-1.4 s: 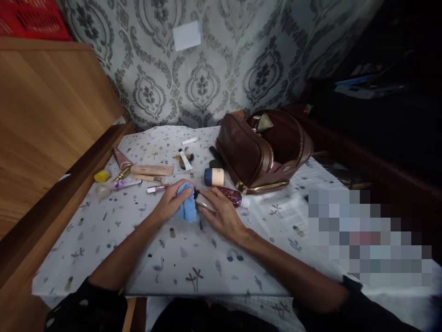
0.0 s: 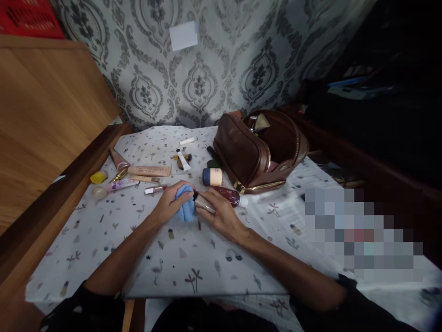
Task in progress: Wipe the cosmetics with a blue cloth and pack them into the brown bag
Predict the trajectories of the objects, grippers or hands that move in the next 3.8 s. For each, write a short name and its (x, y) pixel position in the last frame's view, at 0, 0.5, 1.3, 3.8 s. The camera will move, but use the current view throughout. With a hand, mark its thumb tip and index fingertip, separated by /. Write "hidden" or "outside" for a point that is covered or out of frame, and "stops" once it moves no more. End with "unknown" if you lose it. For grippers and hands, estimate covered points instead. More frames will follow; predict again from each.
blue cloth: (185, 204) (185, 202) (199, 220) hidden
foundation bottle with black cap: (202, 202) (201, 199) (207, 191) (267, 138)
left hand: (193, 191)/(195, 192) (190, 187)/(194, 185) (208, 210)/(210, 204) unknown
right hand: (197, 206)/(192, 195) (197, 205)/(193, 195) (199, 202)/(203, 186) (275, 142)/(275, 128)

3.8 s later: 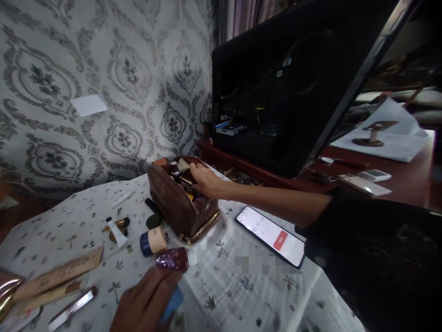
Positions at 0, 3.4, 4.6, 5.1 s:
right hand: (195, 184)/(191, 172) (197, 192)/(192, 185) (196, 194)/(190, 188) (193, 195)/(190, 188)

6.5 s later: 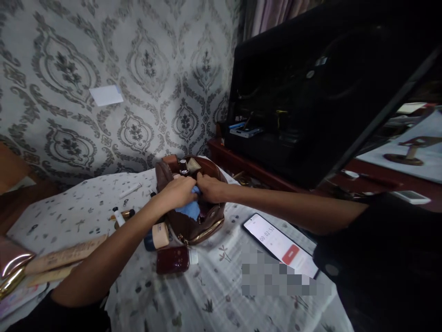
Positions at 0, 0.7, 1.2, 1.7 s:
left hand: (194, 194)/(194, 191) (191, 202)/(198, 198) (190, 201)/(196, 202) (194, 188)/(194, 187)
right hand: (200, 198)/(197, 181) (201, 202)/(206, 200) (201, 192)/(199, 187) (204, 183)/(200, 184)

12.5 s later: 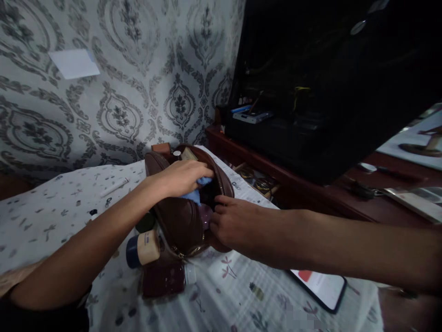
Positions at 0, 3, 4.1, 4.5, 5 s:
blue cloth: (195, 192) (167, 205) (84, 307) (96, 296) (98, 274)
dark red bottle with white cap: (164, 279) (164, 279) (164, 279) (150, 282) (140, 287)
small white tube: hidden (101, 227) (101, 227) (101, 227) (81, 232)
left hand: (197, 181)/(208, 185) (170, 217)/(190, 205) (78, 273)/(84, 286) (84, 271)/(98, 243) (85, 257)/(93, 245)
right hand: (226, 237)/(222, 240) (230, 214)/(205, 206) (148, 290)/(137, 275) (149, 297)/(133, 290) (135, 301)/(120, 298)

